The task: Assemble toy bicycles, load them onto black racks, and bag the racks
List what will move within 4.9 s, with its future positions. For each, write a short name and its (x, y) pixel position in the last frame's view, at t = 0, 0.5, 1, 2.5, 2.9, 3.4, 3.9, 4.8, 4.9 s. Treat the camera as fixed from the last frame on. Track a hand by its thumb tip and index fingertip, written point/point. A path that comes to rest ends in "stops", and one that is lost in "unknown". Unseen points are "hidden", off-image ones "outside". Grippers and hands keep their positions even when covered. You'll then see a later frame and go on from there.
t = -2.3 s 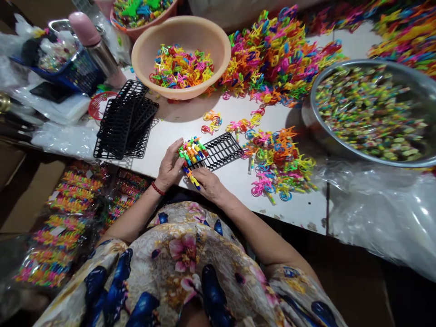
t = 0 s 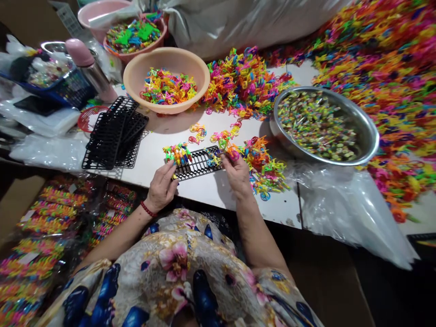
black slotted rack: (194, 163) (198, 162) (197, 161) (202, 150) (202, 162) stops
orange and magenta toy bicycle: (232, 153) (187, 178) (181, 179) hidden hidden hidden hidden hidden hidden
yellow toy bicycle with blue wheels: (215, 159) (213, 158) (213, 158) (223, 138) (214, 162) (211, 174) (200, 173) (188, 174) (186, 174)
left hand: (176, 182)/(178, 167) (175, 181)/(175, 166) (175, 181)/(176, 165) (195, 175)/(199, 159) (185, 180)/(191, 173) (184, 180)/(191, 164) (183, 180)/(188, 161) (185, 183)/(192, 164) (186, 184)/(192, 164)
right hand: (220, 156)/(220, 155) (179, 179)/(176, 174) (180, 181)/(173, 173) (216, 148)/(215, 136) (215, 171)/(207, 170) (213, 182)/(213, 183) (189, 180)/(193, 179) (185, 175)/(181, 175) (184, 175)/(181, 175)

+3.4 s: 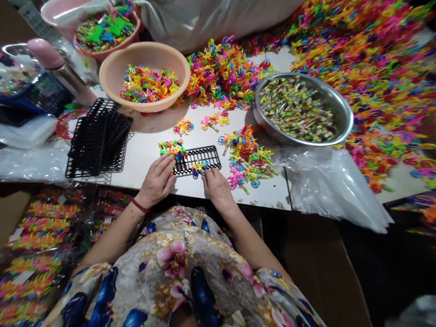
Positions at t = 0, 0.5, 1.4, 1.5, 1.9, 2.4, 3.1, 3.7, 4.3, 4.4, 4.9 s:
yellow toy bicycle with blue wheels: (200, 168) (187, 169) (177, 170) (175, 171) hidden hidden hidden hidden hidden hidden hidden
pink toy bicycle: (236, 179) (236, 179) (236, 179) (236, 179) (235, 180) (217, 167) (194, 177) (181, 176) hidden hidden hidden
pink toy bicycle with blue wheels: hidden hidden hidden hidden (237, 173) (208, 161) (219, 157) (219, 157) (223, 162) (224, 161) (209, 168)
left hand: (175, 177)/(179, 161) (173, 177)/(175, 157) (175, 180)/(180, 161) (177, 181)/(179, 160) (180, 179)/(184, 160) (178, 181)/(185, 165) (176, 180)/(182, 162) (182, 184)/(185, 163) (182, 181)/(188, 171) (182, 180)/(187, 173) (181, 179)/(189, 165)
right hand: (205, 176)/(205, 176) (179, 176)/(185, 175) (176, 173)/(172, 173) (175, 172)/(172, 173) (239, 186)/(241, 184) (210, 177)/(208, 174) (184, 178)/(183, 176) (177, 177)/(175, 176) (207, 164)/(212, 166) (208, 166)/(213, 168) (210, 176)/(211, 169)

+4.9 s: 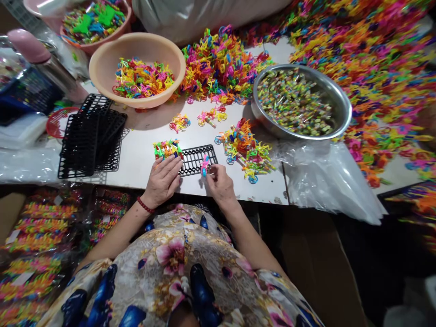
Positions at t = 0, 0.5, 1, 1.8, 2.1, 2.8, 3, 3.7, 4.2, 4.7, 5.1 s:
black slotted rack: (189, 161) (188, 160) (188, 161) (190, 160) (190, 159) (196, 159) (197, 159) (194, 159) (196, 157) stops
pink toy bicycle with blue wheels: (205, 165) (195, 170) (196, 165) (191, 170) (187, 174) (187, 178) (197, 178) hidden hidden hidden hidden
yellow and teal toy bicycle: hidden hidden hidden hidden hidden hidden hidden (213, 164) (191, 168) (187, 171) (188, 172)
left hand: (177, 177)/(185, 163) (178, 177)/(183, 160) (178, 177)/(181, 158) (182, 180)/(183, 158) (181, 180)/(189, 163) (185, 180)/(191, 163) (186, 183)/(192, 165) (187, 178)/(194, 160) (184, 177)/(192, 159) (191, 176)/(197, 157) (191, 176)/(197, 157)
right hand: (207, 174)/(208, 166) (189, 175)/(190, 174) (189, 171)/(193, 171) (182, 173)/(184, 172) (185, 174)/(181, 174) (183, 175)/(176, 173) (200, 170)/(194, 162) (207, 168)/(208, 169) (189, 171)/(186, 171) stops

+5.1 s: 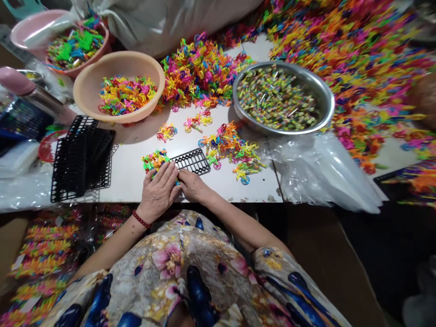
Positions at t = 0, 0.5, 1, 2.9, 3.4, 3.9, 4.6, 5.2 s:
yellow and teal toy bicycle: (178, 181) (174, 190) hidden hidden hidden hidden hidden hidden
green and yellow toy bicycle: hidden (213, 157) (180, 160) hidden hidden hidden hidden hidden
orange toy bicycle with blue wheels: hidden hidden hidden (186, 159) (180, 164) (178, 163) hidden hidden
left hand: (178, 186)/(181, 167) (172, 172)/(176, 153) (169, 164)/(170, 148) (174, 169)/(176, 151) (174, 170)/(177, 149) (176, 173)/(180, 153) (178, 173)/(184, 161) (179, 174)/(183, 159)
right hand: (178, 181)/(173, 179) (220, 161)/(215, 161) (178, 164)/(176, 164) (181, 164)/(181, 164) (179, 166)/(175, 162) (178, 168)/(173, 165) (233, 136)/(227, 139) (229, 135)/(226, 132)

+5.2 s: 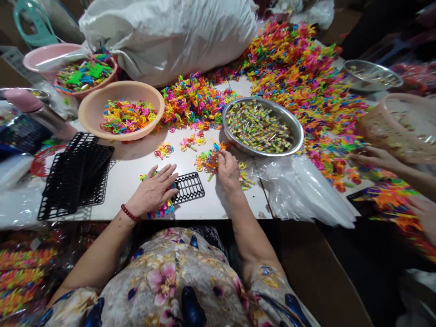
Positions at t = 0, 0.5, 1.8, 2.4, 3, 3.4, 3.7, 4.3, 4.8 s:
red and blue toy bicycle: (218, 151) (195, 173) (177, 181) hidden hidden hidden hidden hidden hidden
orange toy bicycle with red wheels: hidden hidden (213, 167) (184, 173) hidden hidden hidden hidden hidden
yellow and orange toy bicycle: hidden hidden hidden (198, 160) (200, 159) (193, 172) (187, 178) (187, 180) hidden
green toy bicycle: hidden hidden hidden hidden hidden (207, 157) (207, 157) (205, 158) (199, 170)
left hand: (176, 189)/(180, 175) (174, 187)/(178, 166) (177, 188)/(181, 175) (180, 190)/(183, 168) (186, 191)/(188, 176) (185, 191)/(188, 170) (186, 193)/(189, 170) stops
right hand: (221, 155)/(218, 151) (186, 177)/(189, 173) (216, 172)/(216, 168) (182, 177)/(181, 175) (203, 165)/(199, 164) (187, 174)/(186, 175) (187, 181)/(180, 177) (211, 162)/(208, 162) (196, 172)/(195, 171)

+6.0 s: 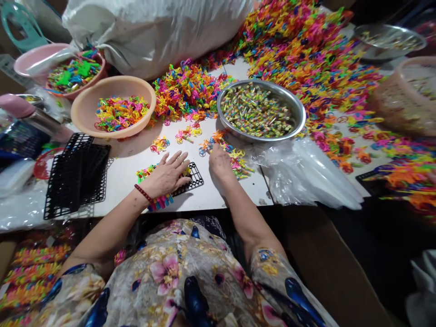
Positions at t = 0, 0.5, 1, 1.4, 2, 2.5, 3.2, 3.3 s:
orange toy bicycle with blue wheels: (207, 147) (193, 161) (201, 157) (192, 167) hidden hidden hidden hidden
yellow toy bicycle with dark wheels: hidden hidden hidden hidden hidden (238, 158) (207, 161) (201, 159)
right hand: (216, 152)/(212, 149) (191, 167)/(188, 166) (193, 161)/(192, 160) (191, 170)/(184, 166) (212, 147)/(210, 147) (241, 161)/(241, 163) (195, 164)/(199, 164) (194, 163)/(195, 163)

